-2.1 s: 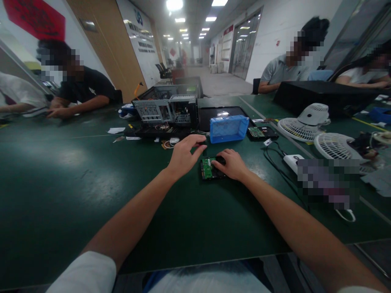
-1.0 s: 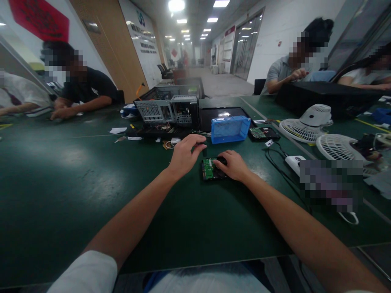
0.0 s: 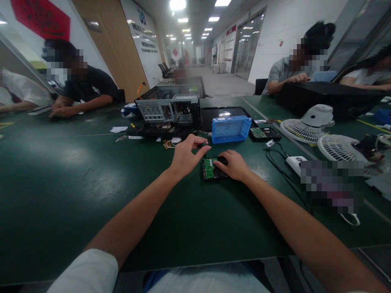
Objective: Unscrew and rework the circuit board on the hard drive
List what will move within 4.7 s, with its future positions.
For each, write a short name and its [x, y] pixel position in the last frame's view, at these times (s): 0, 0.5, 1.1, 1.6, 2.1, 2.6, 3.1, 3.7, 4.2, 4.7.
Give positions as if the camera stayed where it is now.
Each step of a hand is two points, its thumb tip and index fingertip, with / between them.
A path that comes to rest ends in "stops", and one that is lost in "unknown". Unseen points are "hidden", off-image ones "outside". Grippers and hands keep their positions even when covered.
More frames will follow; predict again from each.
right hand: [216, 161]/[219, 157] [219, 157]/[219, 158] [218, 158]/[219, 158] [225, 160]/[218, 161] stops

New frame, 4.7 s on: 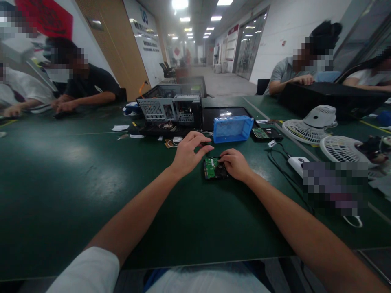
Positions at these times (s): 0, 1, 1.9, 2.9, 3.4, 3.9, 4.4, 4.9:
left hand: [211, 147]/[211, 142] [213, 149]/[204, 145] [206, 144]/[210, 140] [205, 144]/[208, 141] [213, 149]/[204, 141] [203, 144]/[207, 139] stops

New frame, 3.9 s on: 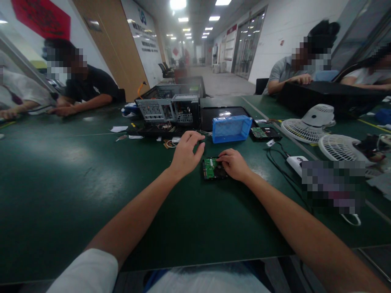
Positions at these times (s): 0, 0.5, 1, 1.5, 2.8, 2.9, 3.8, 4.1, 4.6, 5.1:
left hand: [202, 144]/[205, 138] [204, 146]/[208, 138] [204, 146]/[209, 139] [207, 147]/[204, 141] [208, 146]/[208, 140] [209, 146]/[207, 142] [210, 146]/[202, 142] [205, 143]/[203, 141] stops

